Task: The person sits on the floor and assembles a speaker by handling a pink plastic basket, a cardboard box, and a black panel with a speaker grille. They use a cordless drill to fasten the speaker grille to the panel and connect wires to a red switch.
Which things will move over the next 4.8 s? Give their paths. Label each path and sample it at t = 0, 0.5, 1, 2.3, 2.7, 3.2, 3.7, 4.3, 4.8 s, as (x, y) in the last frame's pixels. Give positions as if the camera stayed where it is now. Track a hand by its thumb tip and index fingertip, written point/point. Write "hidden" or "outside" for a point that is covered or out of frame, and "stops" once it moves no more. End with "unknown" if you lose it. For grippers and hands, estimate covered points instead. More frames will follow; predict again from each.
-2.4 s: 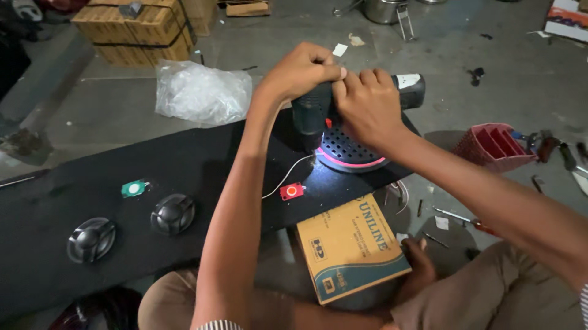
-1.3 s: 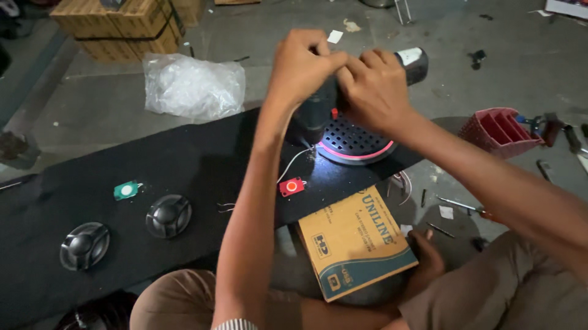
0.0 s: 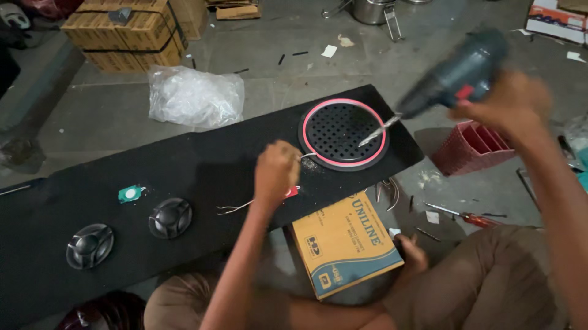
cordless drill: (459, 75) (563, 185) (561, 231) hidden hidden hidden hidden hidden hidden
thin white speaker wire: (250, 203) (250, 203) (254, 193) (296, 115) (301, 110) (294, 108) (298, 147) (311, 130) (303, 123)
left hand: (294, 162)/(297, 157) (315, 176)/(314, 164) (295, 175)/(291, 161) (310, 131)/(311, 128) (311, 151)/(311, 150) (300, 154)/(298, 150) (296, 143)/(295, 141) (309, 142)/(308, 139) (307, 136)/(302, 138)
right hand: (455, 117)/(490, 94) (493, 239)/(514, 244) (499, 261)/(510, 265) (312, 148)/(310, 148) (317, 144)/(317, 145) (314, 143)/(318, 130) (305, 144)/(314, 142) (325, 132)/(324, 127) (317, 148)/(313, 144)

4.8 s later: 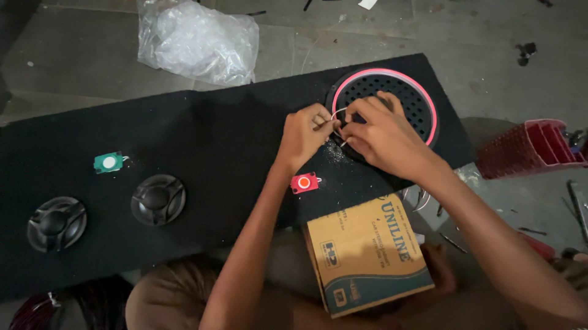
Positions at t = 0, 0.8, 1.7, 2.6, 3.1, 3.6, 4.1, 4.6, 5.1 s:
thin white speaker wire: (340, 111) (341, 111) (336, 120) (338, 139) (345, 146) (333, 148) stops
left hand: (337, 122)/(329, 123) (328, 115)/(325, 113) (270, 196)/(272, 192) (287, 179)/(289, 176) (279, 207)/(281, 204) (247, 253)/(243, 248) (251, 236)/(250, 233) outside outside
right hand: (350, 144)/(346, 138) (340, 153)/(334, 147) (337, 161)/(311, 139) (351, 146)/(348, 140) (361, 173)/(343, 155) (352, 217)/(339, 195) (350, 244)/(345, 210) (341, 269)/(343, 232) (349, 253)/(349, 237)

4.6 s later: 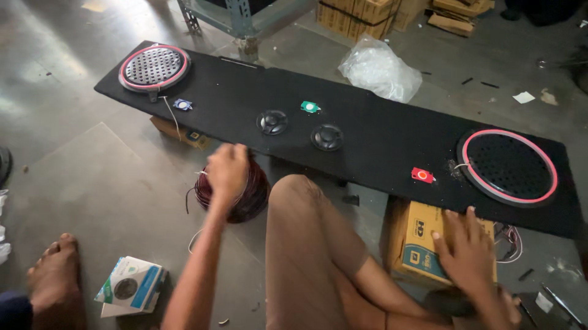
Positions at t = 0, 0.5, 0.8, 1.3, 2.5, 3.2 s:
left hand: (239, 147)/(235, 157) (234, 137)/(232, 140) (233, 136)/(214, 136) (457, 189)/(457, 164) outside outside/(571, 279)
right hand: (437, 235)/(451, 211) (451, 224)/(456, 214) (475, 239)/(485, 226) outside outside outside

